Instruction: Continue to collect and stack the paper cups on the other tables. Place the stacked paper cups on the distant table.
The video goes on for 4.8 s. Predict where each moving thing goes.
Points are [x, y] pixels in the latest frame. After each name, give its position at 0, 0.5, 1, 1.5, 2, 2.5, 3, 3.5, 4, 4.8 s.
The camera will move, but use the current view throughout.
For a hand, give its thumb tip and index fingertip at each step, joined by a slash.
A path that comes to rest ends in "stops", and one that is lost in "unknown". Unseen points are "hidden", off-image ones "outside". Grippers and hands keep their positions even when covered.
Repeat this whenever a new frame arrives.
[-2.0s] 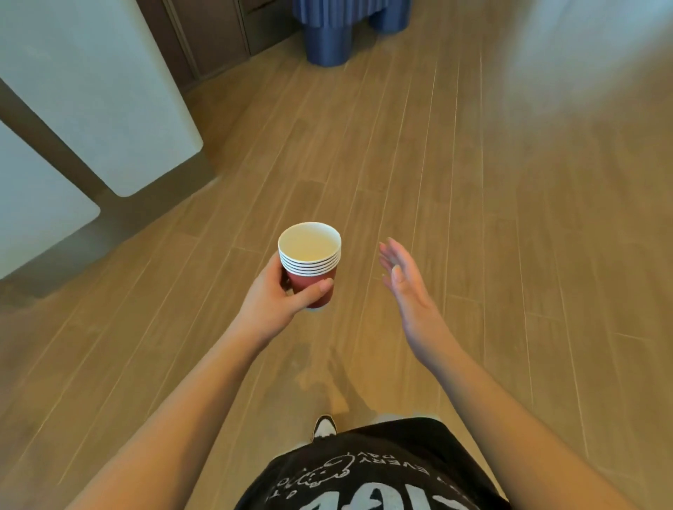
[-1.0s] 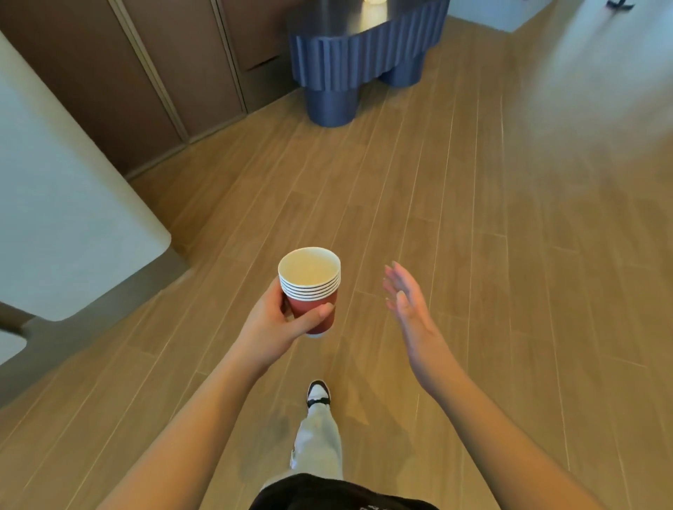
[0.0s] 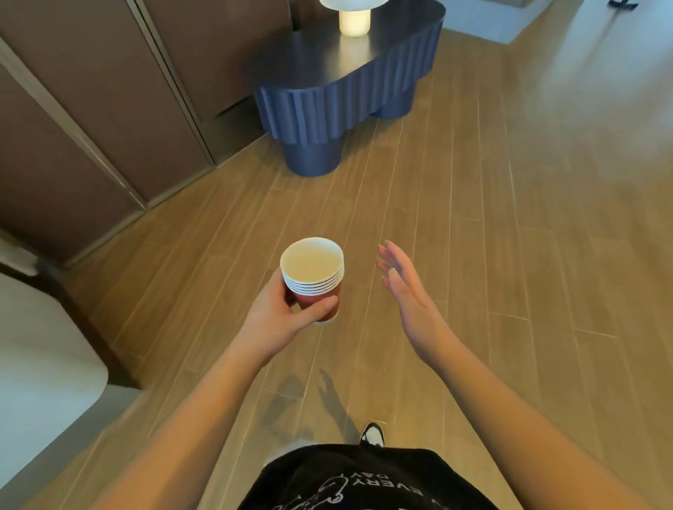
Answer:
stack of red paper cups: [312, 277] [302, 159] [308, 83] [326, 27] [304, 1] [301, 6] [292, 47] [293, 62] [293, 67] [292, 55]
left hand: [332, 303]/[313, 264] [318, 177]/[303, 153] [319, 85]/[307, 85] [335, 29]/[322, 28] [313, 5]/outside [309, 14]/[298, 3] [299, 50]/[286, 49] [299, 64]/[286, 63] [298, 70]/[287, 68] [287, 0]/outside
right hand: [386, 268]/[383, 244] [355, 155]/[354, 147] [346, 74]/[346, 69] [352, 13]/[352, 7] outside outside outside [308, 4]/[308, 12] [308, 7]/[307, 13] outside

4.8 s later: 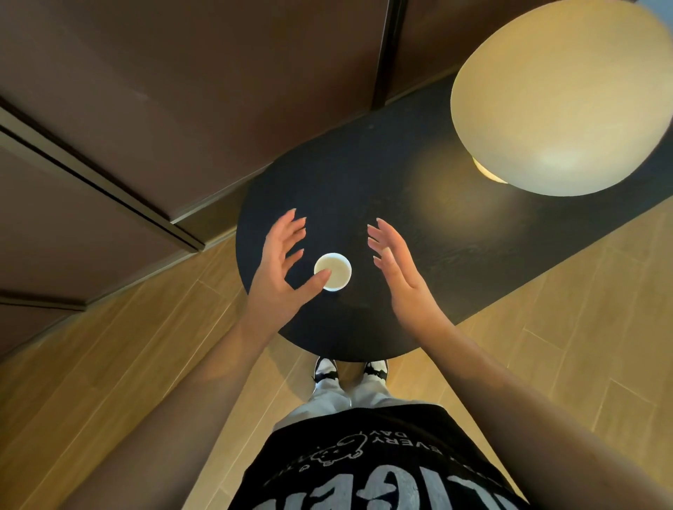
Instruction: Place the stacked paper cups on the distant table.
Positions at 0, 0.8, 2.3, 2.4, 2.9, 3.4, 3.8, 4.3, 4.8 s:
left hand: [331, 266]/[298, 211] [284, 339]/[220, 286] unknown
right hand: [377, 243]/[374, 219] [316, 290]/[302, 255] unknown

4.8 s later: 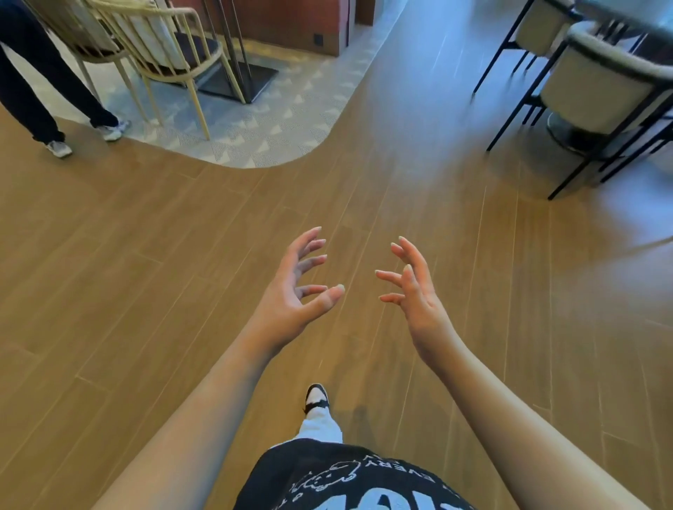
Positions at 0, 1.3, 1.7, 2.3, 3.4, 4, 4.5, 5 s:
left hand: [340, 286]/[319, 229] [399, 13]/outside outside outside outside outside outside outside
right hand: [403, 266]/[398, 239] [429, 13]/[427, 10] outside outside outside outside outside outside

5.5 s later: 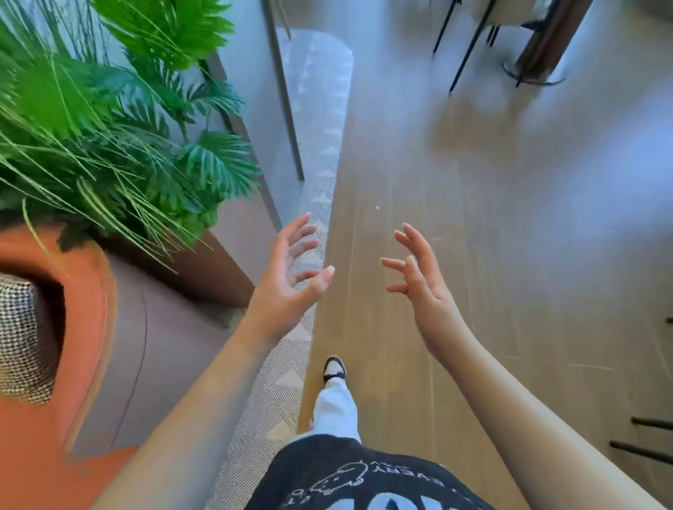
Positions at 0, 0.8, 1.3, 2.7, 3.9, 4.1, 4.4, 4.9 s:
left hand: [329, 267]/[310, 216] [361, 54]/[354, 36] outside outside outside outside outside outside
right hand: [404, 258]/[403, 226] [410, 63]/[409, 52] outside outside outside outside outside outside

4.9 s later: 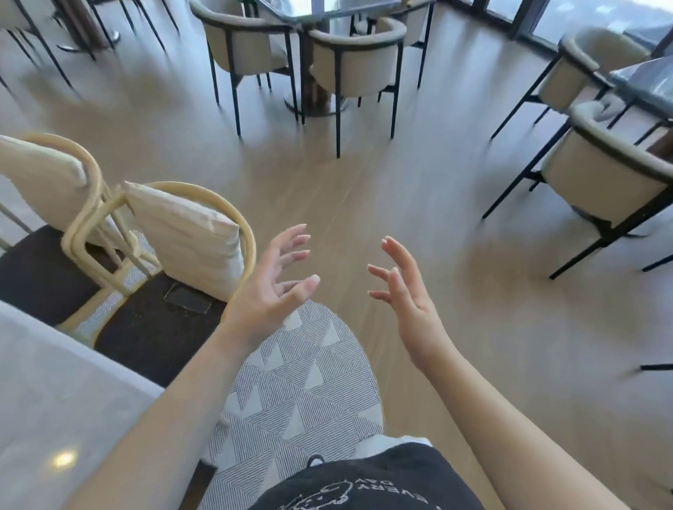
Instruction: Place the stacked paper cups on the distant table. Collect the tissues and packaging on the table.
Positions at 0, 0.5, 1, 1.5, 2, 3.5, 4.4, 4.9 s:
left hand: [316, 277]/[307, 228] [335, 131]/[322, 107] [314, 66]/[299, 51] [283, 12]/outside outside outside outside outside
right hand: [389, 268]/[387, 239] [393, 136]/[387, 127] [368, 73]/[362, 70] [323, 17]/[321, 13] outside outside outside outside

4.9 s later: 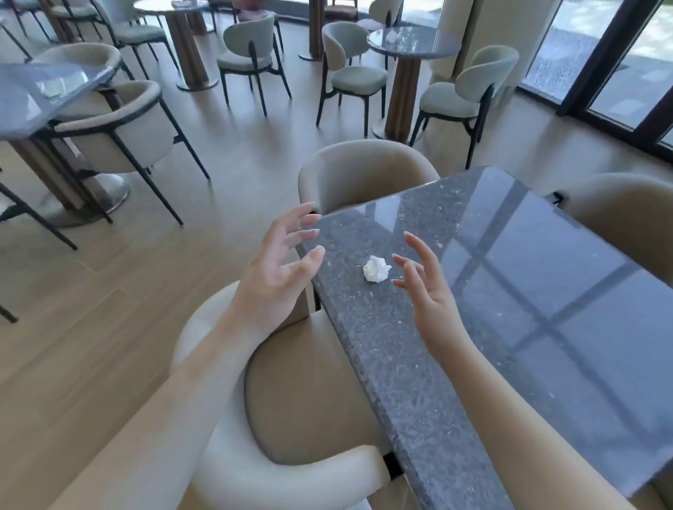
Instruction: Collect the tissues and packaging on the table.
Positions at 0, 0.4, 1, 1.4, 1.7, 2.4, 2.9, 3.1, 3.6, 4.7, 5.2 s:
crumpled white tissue: [376, 270] [373, 269] [374, 284] [363, 275] [327, 287] [94, 420] outside outside outside outside outside
left hand: [320, 246]/[316, 207] [343, 234]/[341, 205] [333, 248]/[330, 221] [348, 261]/[342, 233] [361, 275]/[345, 244] outside outside outside outside outside outside
right hand: [405, 262]/[405, 236] [369, 265]/[374, 253] [383, 289]/[377, 273] [367, 277]/[370, 271] [331, 294]/[332, 286] [109, 405]/[120, 350] outside outside outside outside outside

